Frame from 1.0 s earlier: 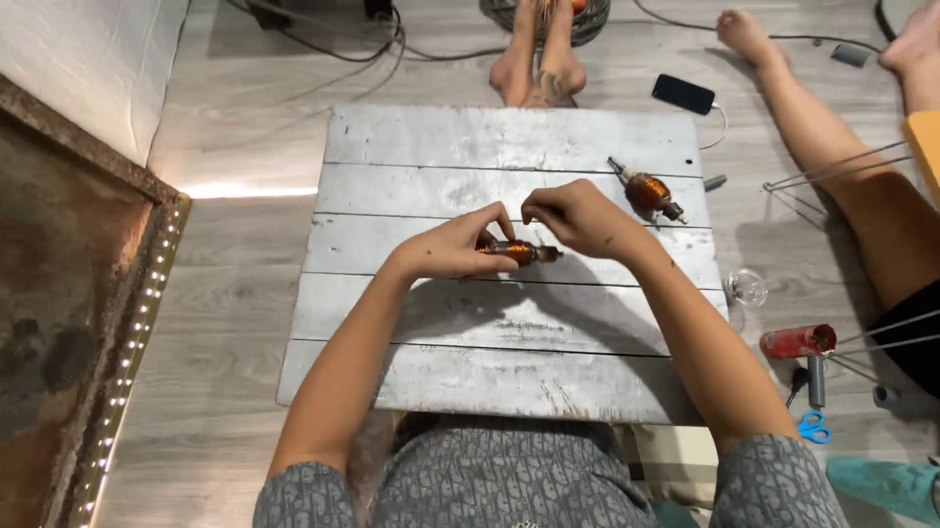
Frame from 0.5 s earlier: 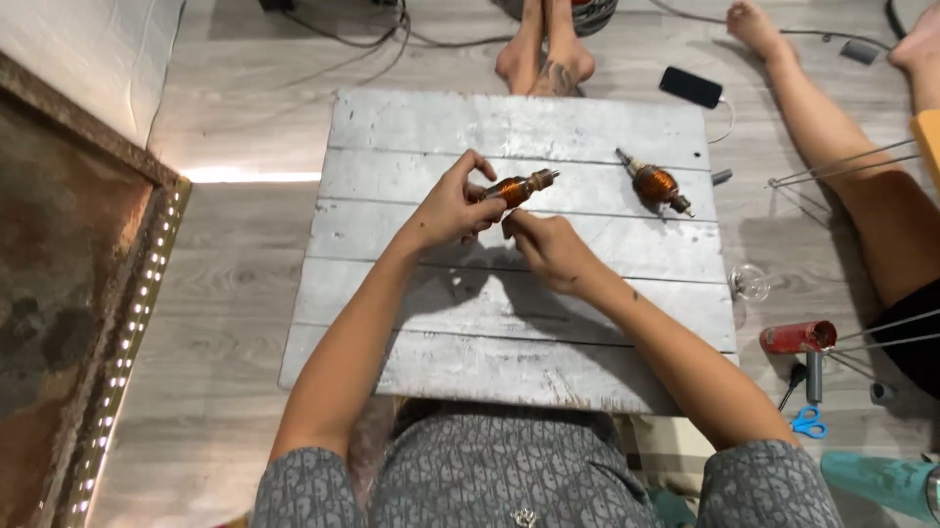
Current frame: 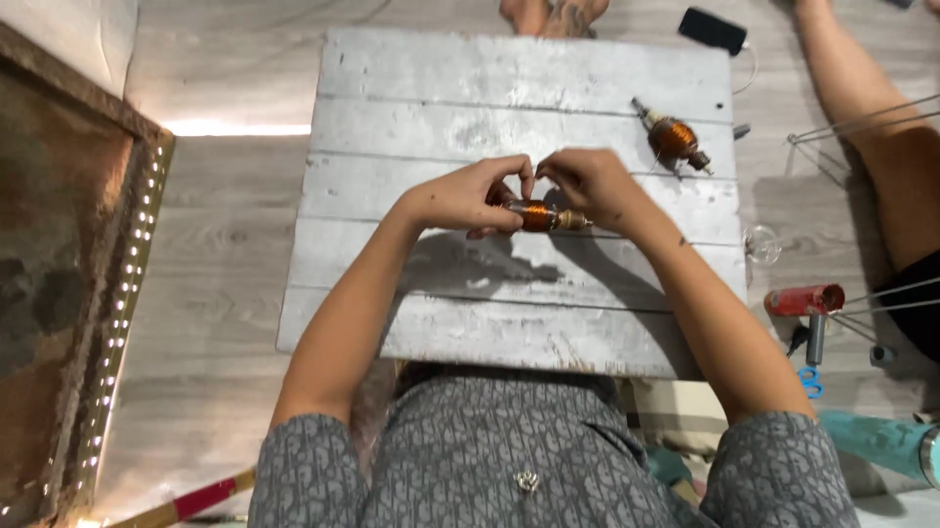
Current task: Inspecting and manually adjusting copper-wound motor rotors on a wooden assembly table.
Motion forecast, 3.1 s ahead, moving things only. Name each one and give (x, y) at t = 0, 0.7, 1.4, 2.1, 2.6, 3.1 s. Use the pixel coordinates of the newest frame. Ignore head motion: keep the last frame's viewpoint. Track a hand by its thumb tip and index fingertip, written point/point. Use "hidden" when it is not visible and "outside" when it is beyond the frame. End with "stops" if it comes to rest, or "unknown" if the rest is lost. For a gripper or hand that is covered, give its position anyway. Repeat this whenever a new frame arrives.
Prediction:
slim copper-wound motor rotor: (538, 216) (538, 156) (531, 194) (545, 199) (521, 161) (515, 147)
left hand: (517, 222)/(524, 200) (527, 174)/(508, 140) (521, 206)/(512, 172) (528, 207)/(526, 170) (522, 175)/(515, 137) (510, 169)/(497, 138)
right hand: (551, 168)/(548, 181) (539, 203)/(536, 207) (549, 174)/(546, 179) (554, 194)/(535, 194) (550, 193)/(543, 196) (539, 198)/(548, 201)

